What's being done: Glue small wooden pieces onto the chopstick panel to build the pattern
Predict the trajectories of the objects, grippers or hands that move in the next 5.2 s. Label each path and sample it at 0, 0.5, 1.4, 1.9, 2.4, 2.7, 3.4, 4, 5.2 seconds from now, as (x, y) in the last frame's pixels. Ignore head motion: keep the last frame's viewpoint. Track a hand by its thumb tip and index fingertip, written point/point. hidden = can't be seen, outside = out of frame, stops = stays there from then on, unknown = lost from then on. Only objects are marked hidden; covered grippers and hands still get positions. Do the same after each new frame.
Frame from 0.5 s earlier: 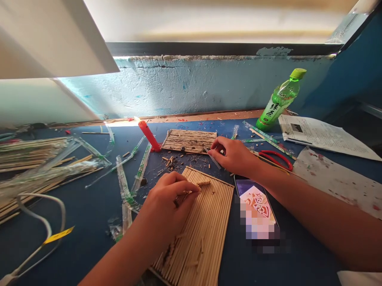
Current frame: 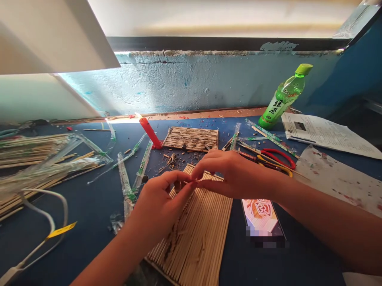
small wooden piece: (196, 182) (195, 178) (198, 190) (195, 190) (194, 189) (192, 186) (200, 182) (202, 182) (200, 184)
left hand: (195, 183)/(194, 184) (196, 184)/(189, 175) (190, 179)/(189, 177) (188, 181)/(190, 179) (187, 183)/(190, 181) (188, 186)/(193, 186) (194, 189)/(198, 193) (195, 190)/(199, 192) (195, 187)/(202, 189)
right hand: (201, 188)/(195, 184) (198, 186)/(194, 182) (202, 192)/(197, 194) (201, 192)/(199, 196) (202, 193)/(198, 195) (199, 192)/(197, 194) (207, 175)/(202, 180) (209, 178)/(206, 184) (207, 186)/(209, 191)

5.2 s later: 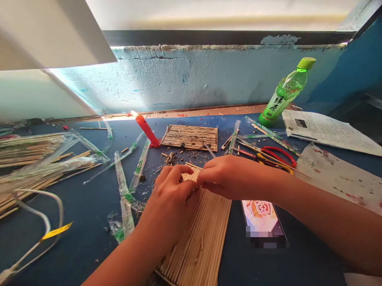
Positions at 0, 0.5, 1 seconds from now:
right hand: (205, 185)/(208, 191) (205, 179)/(202, 183) (205, 176)/(202, 178)

